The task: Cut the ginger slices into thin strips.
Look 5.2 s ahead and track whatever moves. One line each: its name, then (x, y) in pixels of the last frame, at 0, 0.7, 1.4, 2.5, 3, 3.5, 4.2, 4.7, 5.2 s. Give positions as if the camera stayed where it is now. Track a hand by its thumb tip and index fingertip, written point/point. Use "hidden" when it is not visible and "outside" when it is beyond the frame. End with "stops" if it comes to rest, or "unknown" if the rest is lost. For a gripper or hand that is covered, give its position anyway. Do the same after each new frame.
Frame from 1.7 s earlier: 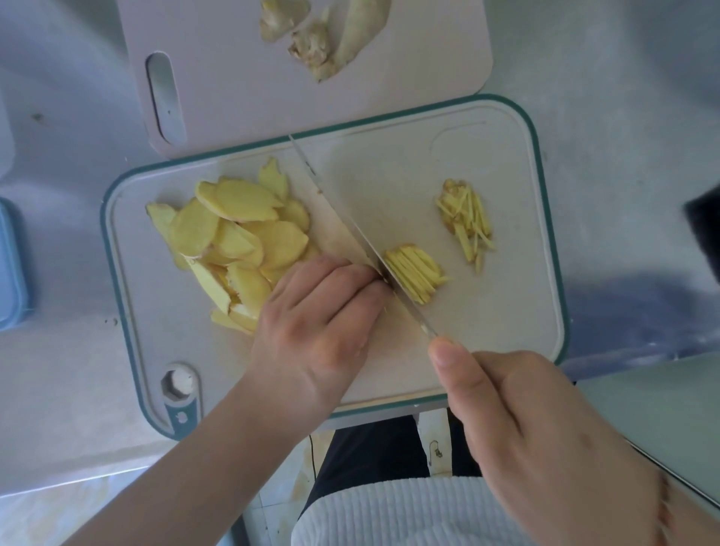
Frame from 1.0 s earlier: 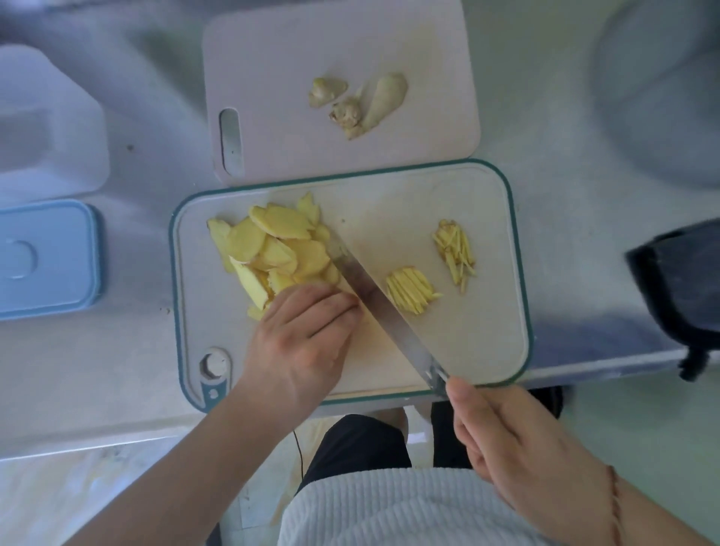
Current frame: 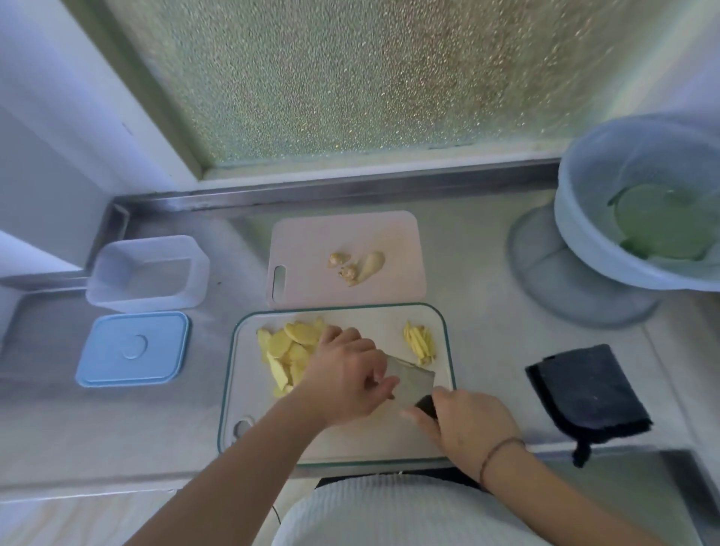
kitchen knife with black handle: (409, 385) (416, 381) (416, 375) (408, 336) (413, 343) (423, 350) (421, 354) (418, 353) (414, 347)
small stack of ginger slices: hidden hidden hidden (334, 344) (374, 378) (360, 369) (365, 370) (373, 372) (367, 374)
left hand: (393, 374)/(374, 378) (428, 357)/(419, 347) (407, 335)/(415, 325) (329, 337)/(333, 322) (377, 389)/(378, 367) (348, 371)/(348, 353) (371, 368)/(352, 362) (372, 371)/(363, 367) (307, 341)/(307, 335)
right hand: (408, 417)/(431, 409) (409, 400)/(443, 395) (425, 407)/(439, 397) (427, 362)/(452, 402) (430, 364)/(458, 405) (436, 369)/(462, 411) (436, 373)/(461, 417) (431, 373)/(458, 415) (431, 367)/(453, 412)

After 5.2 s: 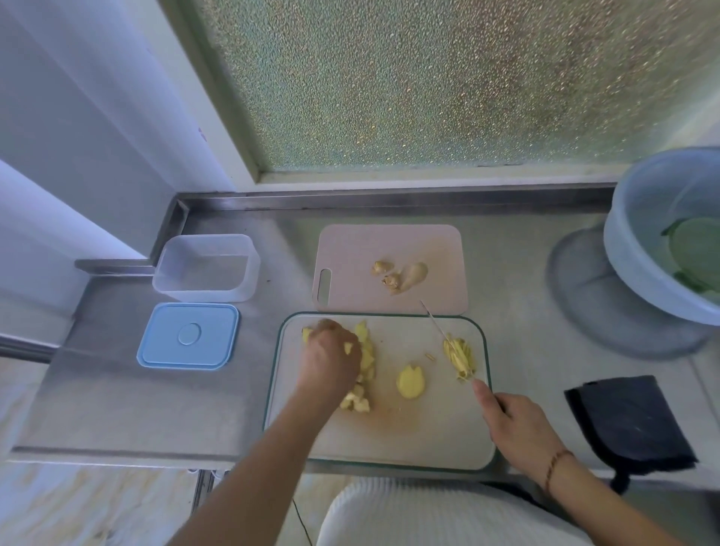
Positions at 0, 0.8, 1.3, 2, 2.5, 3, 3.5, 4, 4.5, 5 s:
kitchen knife with black handle: (459, 360) (449, 389) (429, 394) (452, 381) (450, 378) (442, 387) (438, 388) (444, 400) (434, 384) (434, 385)
small stack of ginger slices: (411, 382) (416, 377) (416, 377) (416, 377) (410, 374) (413, 376) (426, 380) stops
left hand: (351, 345)/(351, 339) (412, 391)/(413, 377) (413, 393)/(414, 385) (411, 395)/(409, 382) (396, 375)/(403, 374) (406, 392)/(406, 378) (417, 402)/(421, 395) stops
right hand: (476, 382)/(494, 428) (464, 402)/(487, 449) (451, 410)/(459, 465) (462, 396)/(473, 442) (459, 395)/(476, 441) (454, 405)/(471, 447) (453, 406)/(464, 446) (457, 409)/(458, 448) (448, 393)/(456, 444) (444, 398)/(458, 449)

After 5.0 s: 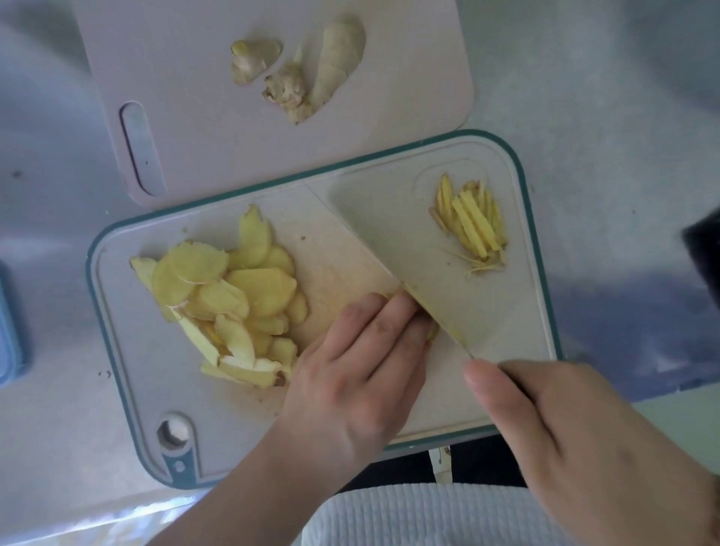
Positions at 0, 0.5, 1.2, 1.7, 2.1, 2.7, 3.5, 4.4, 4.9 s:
kitchen knife with black handle: (434, 317) (446, 337) (417, 310) (422, 321) (406, 305) (426, 326) (398, 304) (391, 304) (388, 295)
left hand: (407, 332)/(410, 312) (404, 328)/(407, 316) (406, 326)/(405, 315) (406, 322)/(402, 315) (404, 321)/(403, 317) (400, 324)/(403, 315) (398, 315)/(396, 323) (400, 316)/(400, 327) (402, 323)/(396, 328)
right hand: (472, 376)/(506, 432) (523, 417)/(490, 421) (453, 371)/(504, 435) (462, 389)/(486, 430) (436, 352)/(487, 426) (470, 399)/(486, 450) (427, 346)/(490, 425) (416, 351)/(468, 421) (409, 342)/(457, 412)

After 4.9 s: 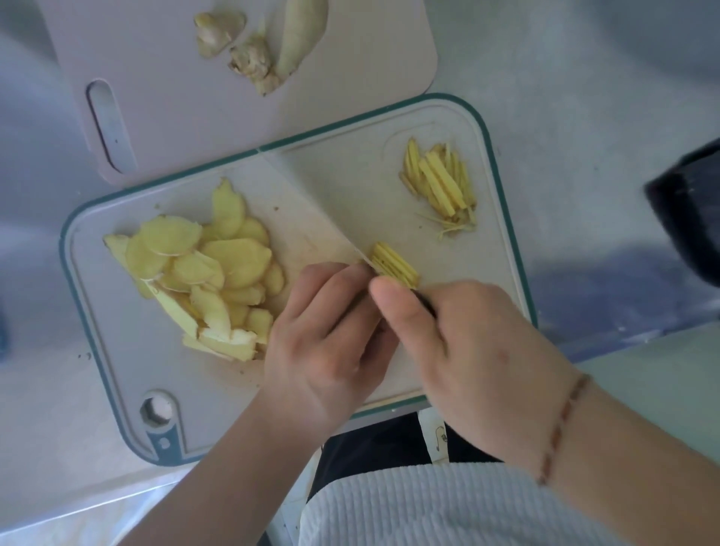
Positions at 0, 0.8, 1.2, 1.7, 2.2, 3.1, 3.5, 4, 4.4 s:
kitchen knife with black handle: (356, 249) (385, 287) (344, 242) (382, 286) (384, 297) (331, 254) (384, 294) (343, 262) (371, 292)
small stack of ginger slices: (394, 265) (394, 265) (394, 265) (418, 266) (411, 269) stops
left hand: (379, 290)/(375, 297) (361, 278)/(367, 291) (360, 280)/(367, 296) (368, 287)/(370, 289) (359, 282)/(365, 289) (355, 280)/(368, 304) (360, 283)/(370, 287) (361, 280)/(361, 294) (355, 288)/(364, 301)
right hand: (374, 286)/(430, 362) (408, 323)/(475, 406) (349, 271)/(403, 345) (415, 325)/(497, 398) (421, 354)/(492, 415) (346, 289)/(400, 357) (422, 351)/(500, 411) (363, 300)/(426, 372) (405, 333)/(481, 413)

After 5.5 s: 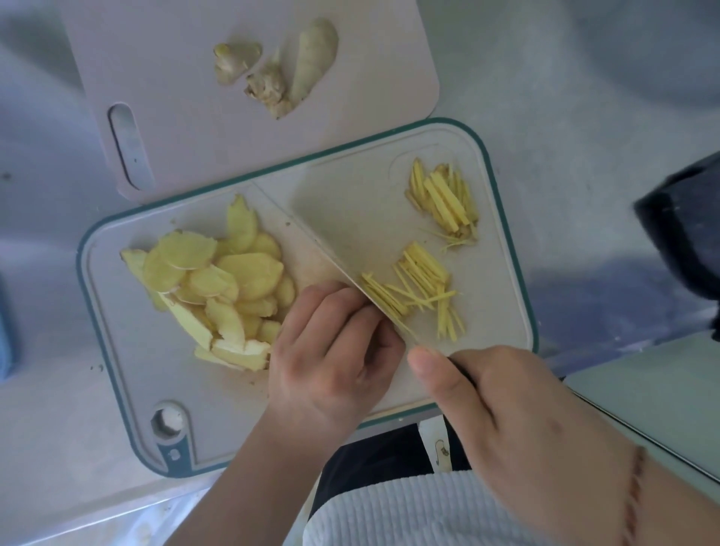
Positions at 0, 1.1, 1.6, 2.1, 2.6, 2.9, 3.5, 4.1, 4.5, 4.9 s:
kitchen knife with black handle: (382, 310) (382, 320) (366, 302) (382, 328) (381, 325) (380, 322) (391, 280) (473, 302) (460, 301) (462, 297)
small stack of ginger slices: (416, 285) (416, 285) (416, 285) (416, 285) (416, 285) (416, 285) (389, 295) (406, 249) (416, 220) (418, 213)
left hand: (359, 299)/(363, 313) (355, 303)/(362, 320) (364, 307)/(362, 317) (362, 309)/(364, 318) (354, 307)/(364, 323) (358, 305)/(366, 316) (363, 325)/(363, 324) (353, 386)/(360, 382) (334, 329)/(325, 321) (476, 241)/(415, 256)
right hand: (419, 349)/(485, 425) (420, 378)/(491, 439) (394, 343)/(457, 408) (417, 387)/(466, 432) (414, 384)/(487, 441) (418, 379)/(489, 435) (431, 312)/(501, 381) (497, 297)/(582, 328) (487, 340)/(553, 346) (489, 346)/(522, 276)

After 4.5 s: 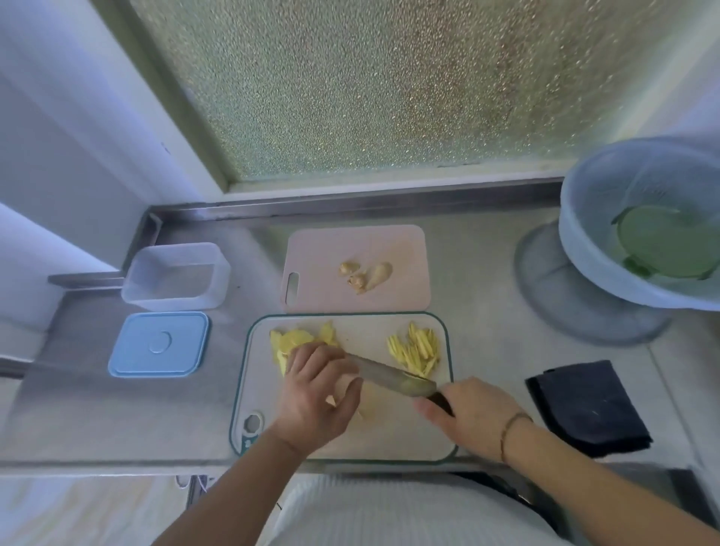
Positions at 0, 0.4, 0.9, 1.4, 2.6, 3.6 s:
kitchen knife with black handle: (407, 384) (412, 388) (407, 387) (407, 357) (412, 350) (413, 346)
oval ginger slice: hidden hidden hidden (298, 346) (375, 393) (375, 393)
left hand: (356, 375)/(354, 370) (424, 366)/(399, 368) (390, 318)/(385, 320) (304, 360)/(302, 342) (320, 349)/(327, 339) (281, 329)/(284, 319)
right hand: (411, 398)/(447, 422) (415, 408)/(446, 391) (414, 411)/(448, 408) (423, 376)/(450, 420) (425, 370)/(439, 417) (427, 363)/(439, 408)

